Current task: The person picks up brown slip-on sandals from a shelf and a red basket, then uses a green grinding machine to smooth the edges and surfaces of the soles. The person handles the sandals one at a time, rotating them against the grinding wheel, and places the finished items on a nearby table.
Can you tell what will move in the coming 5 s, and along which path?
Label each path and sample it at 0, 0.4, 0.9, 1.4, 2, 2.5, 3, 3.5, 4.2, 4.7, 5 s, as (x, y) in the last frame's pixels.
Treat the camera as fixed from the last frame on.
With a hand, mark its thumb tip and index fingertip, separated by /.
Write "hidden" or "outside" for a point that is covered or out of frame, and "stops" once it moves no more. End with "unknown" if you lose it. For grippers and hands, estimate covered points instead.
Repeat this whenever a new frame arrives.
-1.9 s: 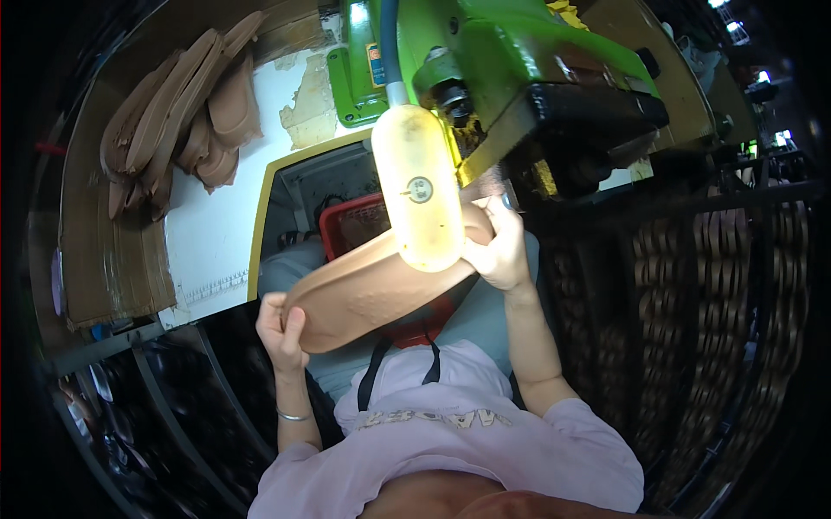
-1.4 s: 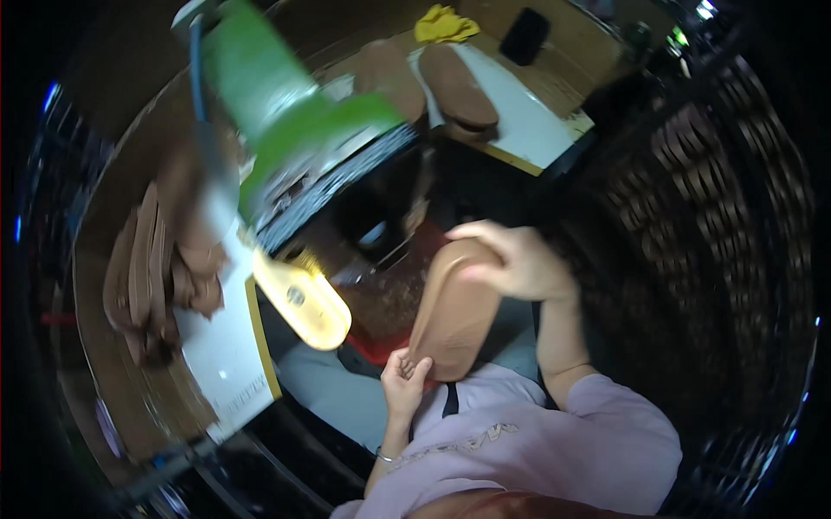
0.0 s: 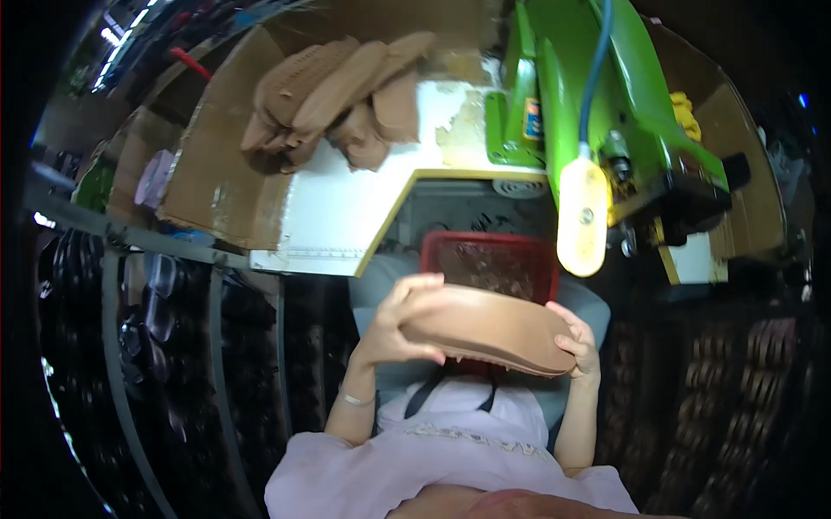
brown sandal sole: (486, 330) (570, 339) (556, 334) (574, 341) (564, 331) (602, 301) (565, 281) (520, 304) (592, 305) (562, 274) (504, 288)
left hand: (445, 362)/(445, 292) (575, 303)/(574, 287) (553, 279)/(554, 264) (566, 300)/(569, 274) (567, 276)/(569, 263) (541, 290)/(541, 266) (472, 282)/(473, 261) (482, 334)/(485, 311) (539, 295)/(535, 270) (489, 273)/(488, 250) (416, 277)/(413, 257)
right hand: (556, 337)/(550, 306) (543, 392)/(550, 363) (523, 401)/(529, 377) (546, 403)/(550, 386) (529, 396)/(534, 378) (634, 350)/(643, 340) (627, 281)/(639, 270) (557, 269)/(576, 241) (622, 357)/(631, 343) (641, 260)/(642, 246) (586, 276)/(595, 254)

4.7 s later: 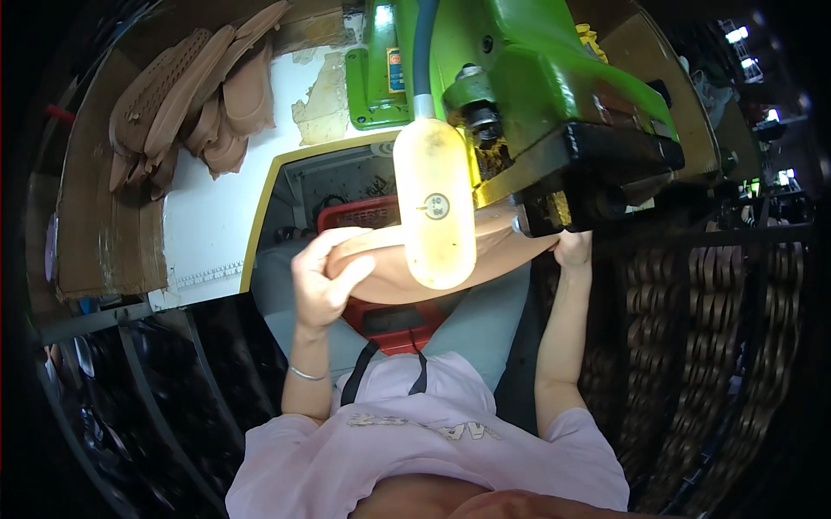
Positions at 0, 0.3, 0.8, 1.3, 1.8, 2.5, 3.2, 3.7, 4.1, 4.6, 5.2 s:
brown sandal sole: (441, 262) (386, 279) (434, 292) (586, 255) (555, 63) hidden hidden hidden hidden hidden hidden
brown sandal sole: (188, 91) (188, 91) (188, 91) (188, 91) (198, 79) (411, 291) (457, 303) (515, 256) (463, 258) (396, 282) (442, 283)
left hand: (369, 261)/(363, 235) (295, 283)/(287, 261) (422, 354)/(414, 331) (309, 227)/(293, 198) (187, 125)/(162, 129) (361, 324)/(336, 263) (434, 252)/(430, 233) (443, 265)/(436, 238) (402, 275)/(386, 234) (324, 315)/(307, 274) (461, 254)/(454, 226)
right hand: (551, 208)/(550, 191) (485, 240)/(491, 213) (446, 235)/(468, 215) (665, 248)/(672, 236) (563, 99)/(565, 99) (485, 305)/(485, 277) (462, 368)/(462, 347) (597, 253)/(605, 238) (563, 202)/(570, 181) (492, 227)/(513, 186) (468, 239)/(485, 209)

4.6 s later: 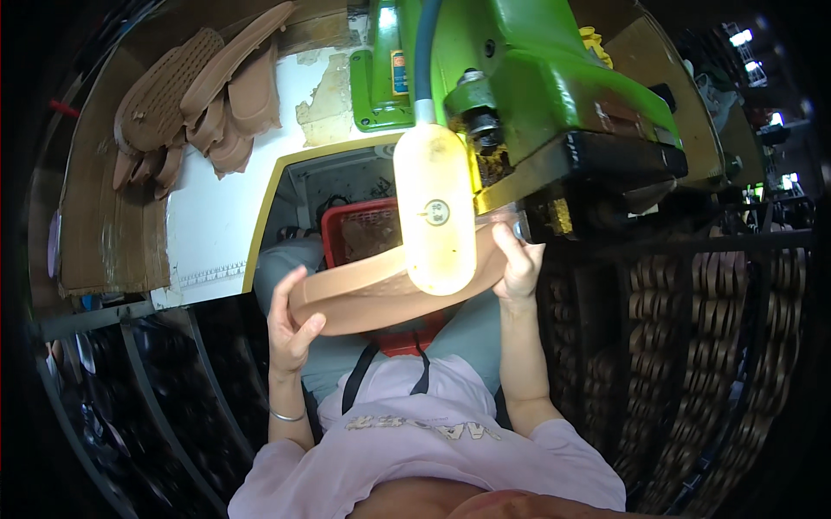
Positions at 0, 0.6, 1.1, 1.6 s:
brown sandal sole: (396, 285) (443, 286) (481, 283) (472, 267)
left hand: (325, 317)/(308, 276) (462, 258)/(456, 229) (442, 266)/(425, 236) (403, 277)/(392, 243)
right hand: (494, 231)/(515, 189) (470, 243)/(487, 212) (525, 329)/(528, 311) (559, 219)/(564, 199)

